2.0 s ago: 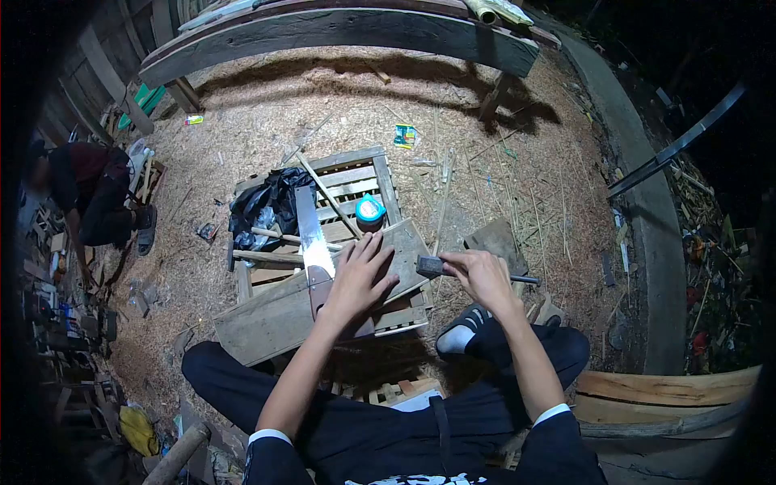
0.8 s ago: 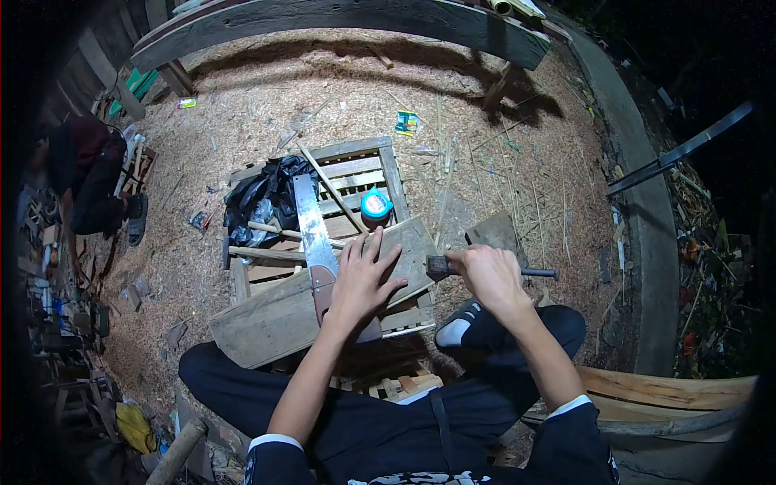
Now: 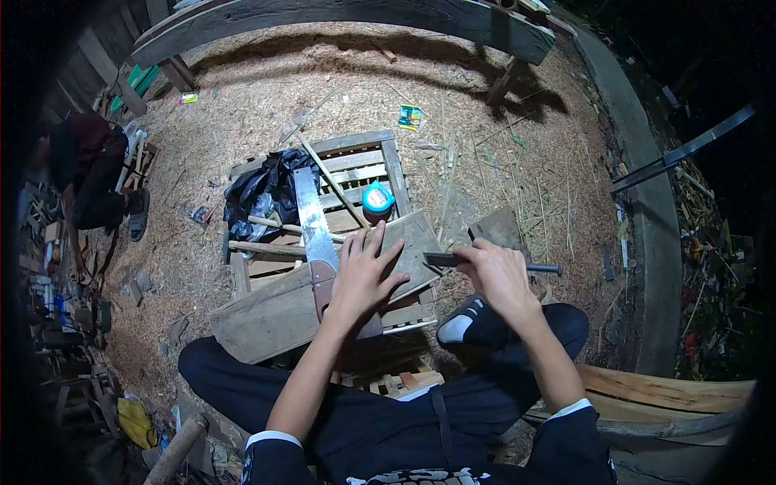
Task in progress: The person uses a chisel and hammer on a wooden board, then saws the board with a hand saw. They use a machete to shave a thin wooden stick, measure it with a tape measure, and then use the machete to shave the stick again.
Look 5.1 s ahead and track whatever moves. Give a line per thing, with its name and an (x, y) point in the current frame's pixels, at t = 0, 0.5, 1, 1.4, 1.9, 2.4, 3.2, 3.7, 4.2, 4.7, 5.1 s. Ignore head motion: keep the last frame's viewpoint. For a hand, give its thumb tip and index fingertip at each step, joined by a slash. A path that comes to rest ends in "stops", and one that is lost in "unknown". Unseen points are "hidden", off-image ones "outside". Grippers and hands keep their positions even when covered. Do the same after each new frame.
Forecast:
metal chisel: (487, 263) (497, 258) (490, 260) (481, 262) (489, 262) (486, 264) (485, 279) (485, 279) (485, 280) (485, 281) (481, 287)
right hand: (464, 264)/(457, 252) (474, 265)/(458, 252) (464, 271)/(450, 255) (444, 273)/(451, 268) (465, 269)/(452, 257) (447, 270)/(450, 263) (461, 261)/(462, 256) (458, 260)/(461, 255) (462, 260)/(464, 255) (460, 264)/(462, 257) (457, 273)/(455, 259)

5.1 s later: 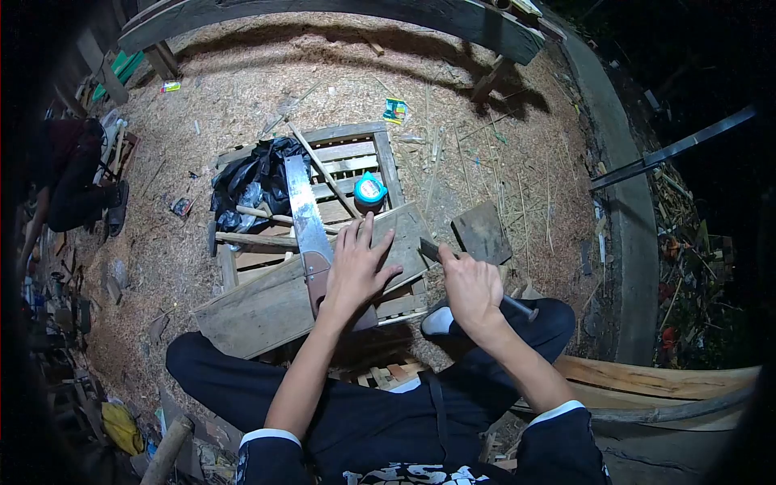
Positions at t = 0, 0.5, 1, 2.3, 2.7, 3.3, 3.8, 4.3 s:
metal chisel: (475, 278) (477, 269) (472, 271) (483, 251) (469, 254) (467, 254) (468, 267) (472, 269)
left hand: (399, 265)/(391, 228) (399, 265)/(392, 229) (398, 263)/(392, 231) (416, 253)/(412, 246) (420, 251)/(413, 248) (412, 242)/(406, 240) (419, 248)/(414, 244) (423, 253)/(416, 248)
right hand: (451, 264)/(449, 250) (454, 247)/(455, 242) (461, 250)/(456, 245) (483, 236)/(479, 230) (464, 237)/(460, 228) (463, 237)/(458, 230) (460, 250)/(458, 241) (462, 252)/(460, 242)

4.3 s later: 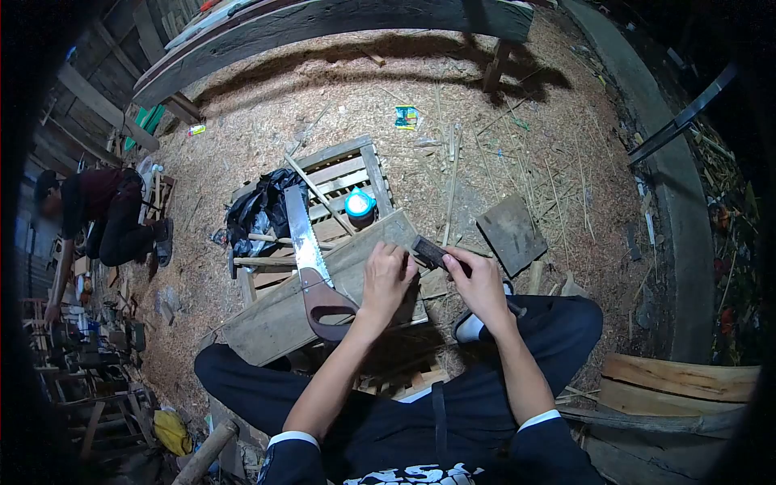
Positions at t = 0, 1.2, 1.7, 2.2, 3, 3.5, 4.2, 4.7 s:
metal chisel: (463, 273) (466, 259) (469, 260) (475, 264) (465, 264) (468, 264) (469, 267) (430, 248)
small wooden peg: (420, 262) hidden hidden hidden hidden hidden (405, 255) (405, 255)
left hand: (412, 260)/(404, 256) (387, 269)/(382, 243) (389, 271)/(384, 244) (389, 271)/(384, 245) (389, 270)/(384, 244) (388, 270)/(384, 244) (406, 263)/(404, 251) (362, 260)/(359, 252)
right hand: (448, 255)/(449, 245) (432, 251)/(435, 253) (432, 249)/(437, 244) (444, 250)/(447, 243) (426, 253)/(433, 258) (433, 250)/(437, 247) (452, 248)/(452, 242) (416, 241)/(419, 232)

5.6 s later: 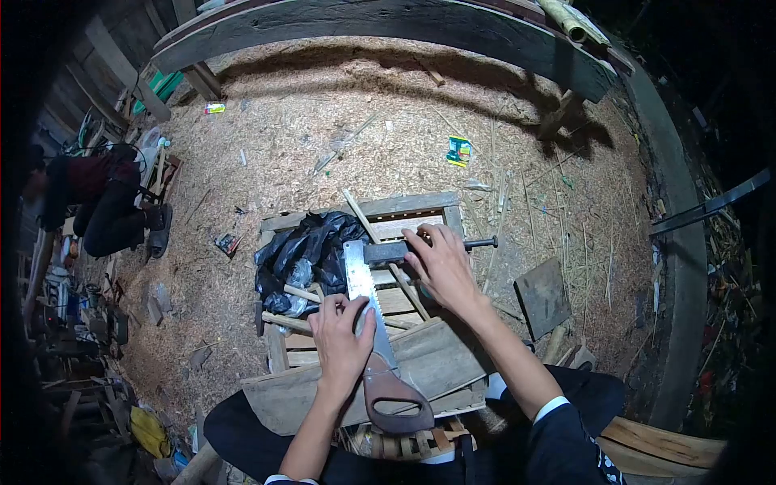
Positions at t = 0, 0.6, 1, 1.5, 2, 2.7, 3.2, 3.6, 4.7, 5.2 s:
hand saw with brown handle: (373, 327) (361, 350) (468, 368) (512, 375) (505, 370) (498, 373) (498, 387) (499, 379) (497, 375) (497, 389)
left hand: (371, 312)/(364, 298) (339, 334)/(340, 324) (473, 358)/(470, 337) (458, 391)/(470, 346) (464, 386)/(476, 347) (470, 383)/(486, 349) stops
right hand: (410, 254)/(407, 233) (396, 369)/(394, 339) (477, 423)/(495, 399) (507, 424)/(525, 399) (499, 419)/(516, 393) (491, 418)/(507, 394) (494, 429)/(510, 405) (493, 426)/(508, 402) (494, 419)/(510, 394) (492, 428)/(508, 404)

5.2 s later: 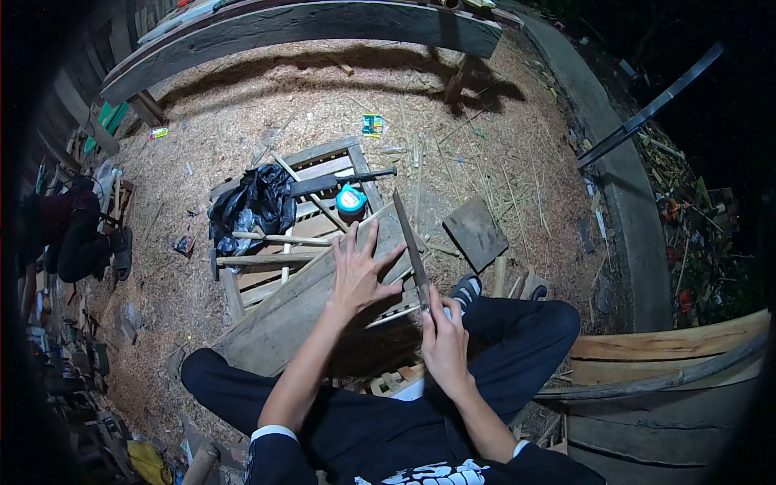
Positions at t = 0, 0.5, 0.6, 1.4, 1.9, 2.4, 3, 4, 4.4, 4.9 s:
hand saw with brown handle: (418, 269) (417, 268) (417, 265) (420, 268) (422, 276) (422, 274) (442, 237) (421, 215) stops
right hand: (427, 309)/(432, 279) (427, 309)/(431, 277) (427, 308)/(431, 276) (433, 312)/(436, 284) (434, 318)/(438, 288) (436, 314)/(439, 287) (455, 283)/(462, 259) (424, 251)/(422, 238) (419, 252)/(420, 242) (418, 249)/(420, 240)

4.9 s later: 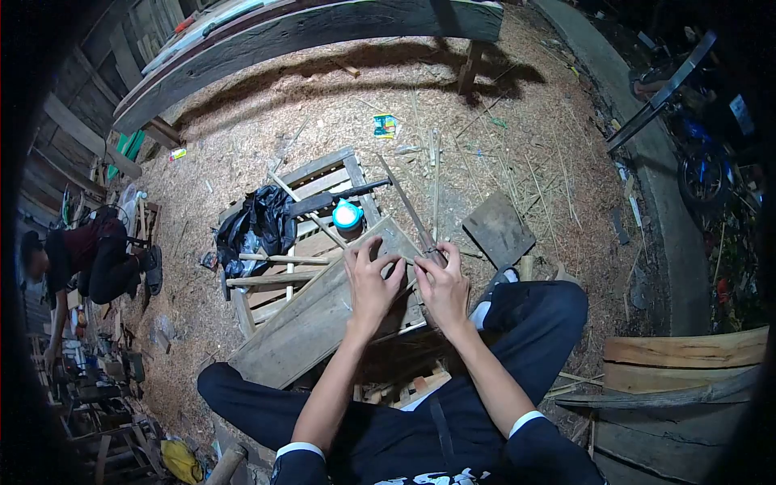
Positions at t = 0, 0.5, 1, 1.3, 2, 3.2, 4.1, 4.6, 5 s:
hand saw with brown handle: (420, 226) (421, 230) (422, 229) (422, 228) (432, 247) (426, 238) (414, 301) (414, 314) (418, 322)
left hand: (401, 261)/(397, 253) (400, 263)/(399, 254) (403, 262)/(399, 257) (409, 262)/(400, 260) (396, 267)/(395, 255) (389, 275)/(387, 254) (394, 302)/(388, 259) stops

